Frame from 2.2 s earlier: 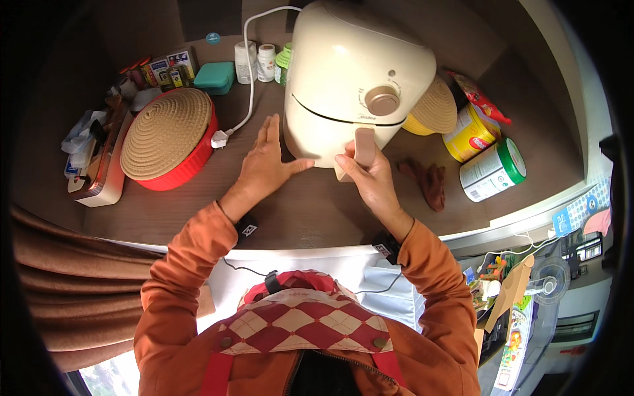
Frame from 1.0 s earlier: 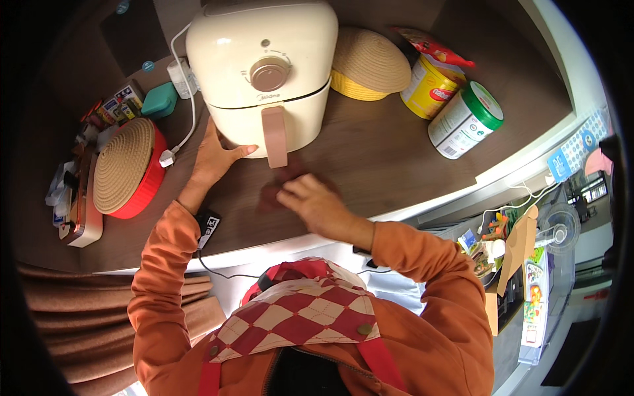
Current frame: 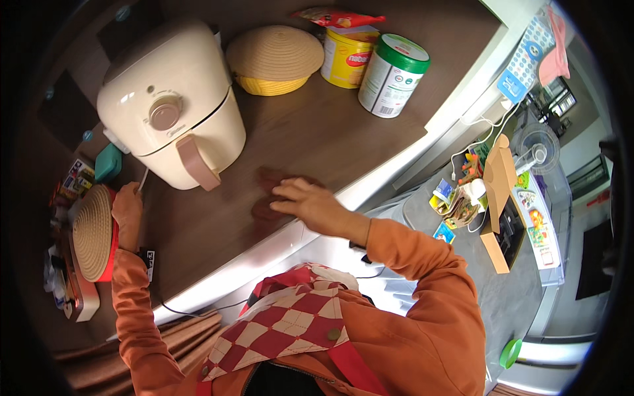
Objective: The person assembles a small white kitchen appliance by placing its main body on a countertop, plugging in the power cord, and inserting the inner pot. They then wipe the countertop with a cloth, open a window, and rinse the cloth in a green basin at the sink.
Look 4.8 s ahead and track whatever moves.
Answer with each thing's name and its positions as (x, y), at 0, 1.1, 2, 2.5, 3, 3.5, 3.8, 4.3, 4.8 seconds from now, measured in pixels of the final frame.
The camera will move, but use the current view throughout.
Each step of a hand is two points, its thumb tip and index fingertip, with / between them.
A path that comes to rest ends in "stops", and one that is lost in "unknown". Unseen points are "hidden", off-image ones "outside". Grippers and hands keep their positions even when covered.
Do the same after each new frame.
brown cloth: (279, 193) (368, 181) (457, 263) (485, 338) (475, 301) (492, 366) (492, 368) (492, 361) (497, 370)
green plastic basin: (510, 352) (510, 352) (510, 352) (510, 352) (510, 352) (510, 352) (510, 352) (512, 348) (517, 324)
left hand: (138, 192)/(136, 184) (216, 230)/(223, 221) (444, 271)/(442, 268) (472, 264)/(472, 266) (499, 295)/(497, 297) (503, 338)/(501, 336) (511, 344)/(502, 338) (504, 339)/(501, 339) (505, 321)/(499, 318)
right hand: (301, 209)/(278, 203) (370, 203)/(365, 191) (446, 266)/(447, 264) (477, 332)/(484, 328) (460, 307)/(464, 300) (485, 366)/(490, 361) (485, 367)/(490, 361) (481, 363)/(486, 356) (490, 378)/(494, 370)

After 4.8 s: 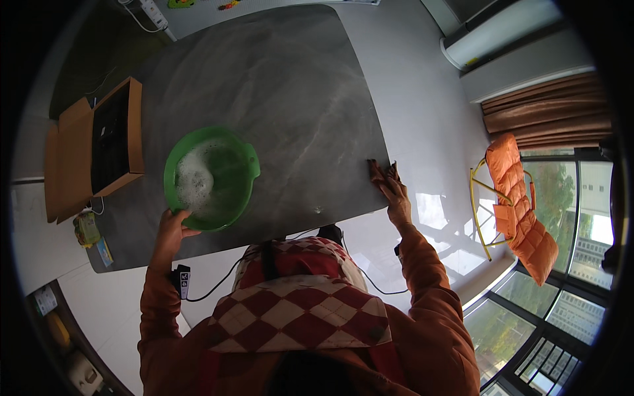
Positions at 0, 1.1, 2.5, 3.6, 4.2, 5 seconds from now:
brown cloth: (384, 176) (283, 211) (286, 227) (312, 222) (296, 266) outside
green plastic basin: (210, 178) (187, 224) (190, 218) (208, 239) (219, 259) hidden
left hand: (188, 210)/(192, 206) (194, 262)/(199, 256) (205, 242)/(208, 239) (220, 238)/(222, 232) (240, 285)/(246, 278) outside
right hand: (389, 196)/(380, 181) (300, 221)/(286, 220) (311, 240)/(292, 240) (317, 211)/(297, 207) (283, 265)/(268, 262) outside

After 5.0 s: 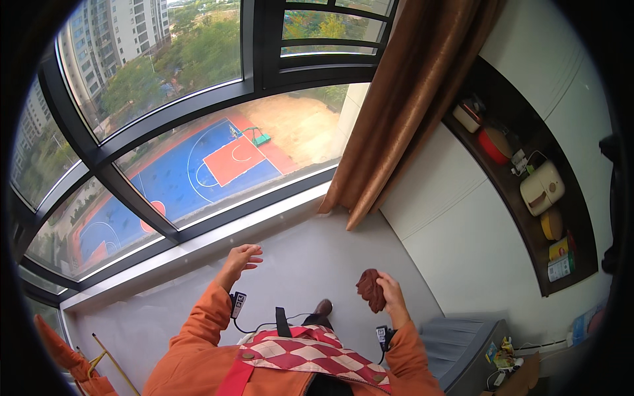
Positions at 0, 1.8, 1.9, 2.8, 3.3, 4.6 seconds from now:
brown cloth: (371, 289) (395, 81) (394, 82) (432, 79) (437, 84) (283, 71)
left hand: (256, 247)/(259, 249) (322, 79)/(324, 76) (323, 78)/(324, 76) (310, 89)/(300, 95) (328, 92)/(315, 96) (280, 166)/(279, 167)
right hand: (380, 278)/(373, 270) (402, 71)/(400, 68) (400, 72)/(397, 69) (428, 82)/(428, 80) (434, 88)/(433, 85) (284, 66)/(281, 64)

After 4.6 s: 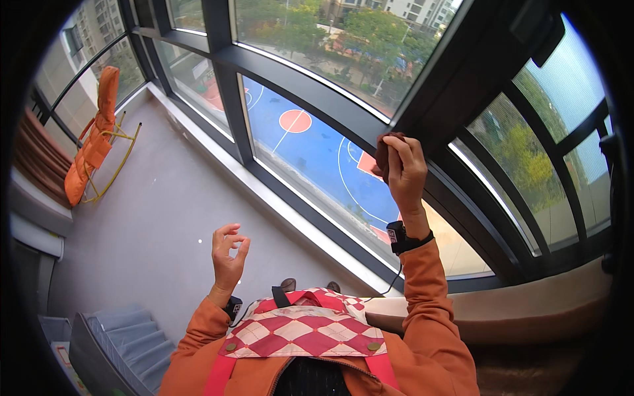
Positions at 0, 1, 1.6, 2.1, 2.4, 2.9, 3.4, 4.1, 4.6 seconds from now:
brown cloth: (387, 154) (277, 61) (254, 53) (317, 87) (218, 69) (211, 41) (182, 35) (151, 10) (160, 30)
left hand: (249, 242)/(246, 242) (174, 224)/(174, 226) (129, 189)/(130, 191) (134, 169)/(135, 172) (140, 127)/(140, 128) (122, 129)/(122, 130) (101, 129)/(101, 130) (103, 108)/(103, 109) (104, 100)/(104, 100)
right hand: (397, 148)/(395, 142) (253, 81)/(266, 58) (246, 72)/(251, 55) (309, 92)/(316, 86) (218, 77)/(215, 73) (207, 47)/(213, 41) (178, 40)/(181, 35) (151, 22)/(148, 19) (157, 34)/(158, 32)

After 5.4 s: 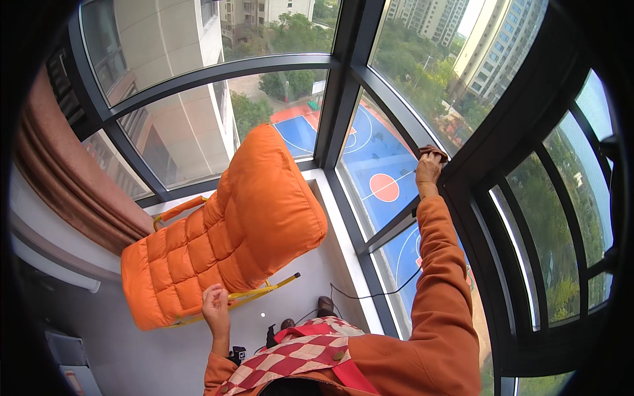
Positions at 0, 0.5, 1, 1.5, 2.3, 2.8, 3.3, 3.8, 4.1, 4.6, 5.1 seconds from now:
brown cloth: (434, 153) (381, 87) (313, 68) (266, 64) (283, 69) (227, 171) (188, 339) outside outside hidden hidden
left hand: (225, 291)/(225, 292) (249, 256)/(247, 258) (300, 222)/(268, 218) (301, 218)/(276, 213) (289, 249)/(277, 250) (257, 354)/(252, 352) outside outside unknown
right hand: (422, 156)/(425, 153) (370, 88)/(373, 89) (324, 58)/(319, 53) (258, 66)/(263, 65) (281, 72)/(282, 60) (209, 159)/(202, 153) (178, 339)/(178, 338) outside outside unknown

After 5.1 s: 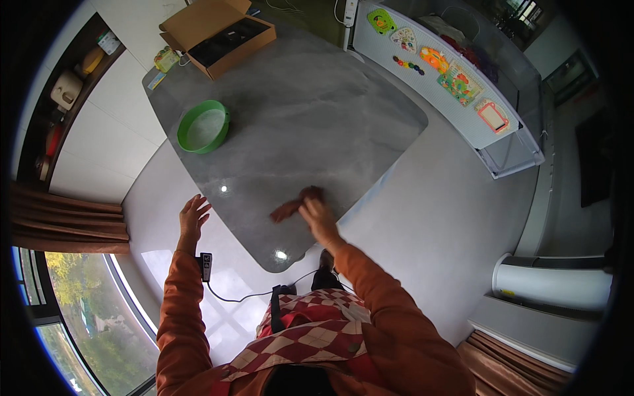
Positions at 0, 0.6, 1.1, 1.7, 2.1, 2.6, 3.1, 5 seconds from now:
brown cloth: (298, 204) (264, 195) (282, 229) (362, 270) (432, 303) (480, 294) (460, 319) (538, 253)
green plastic basin: (203, 127) (203, 127) (206, 128) (245, 154) (378, 195) (489, 212) (533, 203) (550, 203)
left hand: (198, 198)/(201, 195) (195, 157)/(199, 165) (200, 149)/(207, 149) (221, 172)/(229, 174) (347, 212)/(349, 210) (477, 210)/(471, 210) (528, 196)/(523, 198) (555, 197)/(552, 197)
right hand: (308, 218)/(303, 208) (278, 215)/(267, 203) (287, 248)/(283, 242) (365, 277)/(359, 274) (431, 309)/(428, 304) (478, 301)/(479, 295) (466, 319)/(463, 317) (537, 251)/(538, 256)

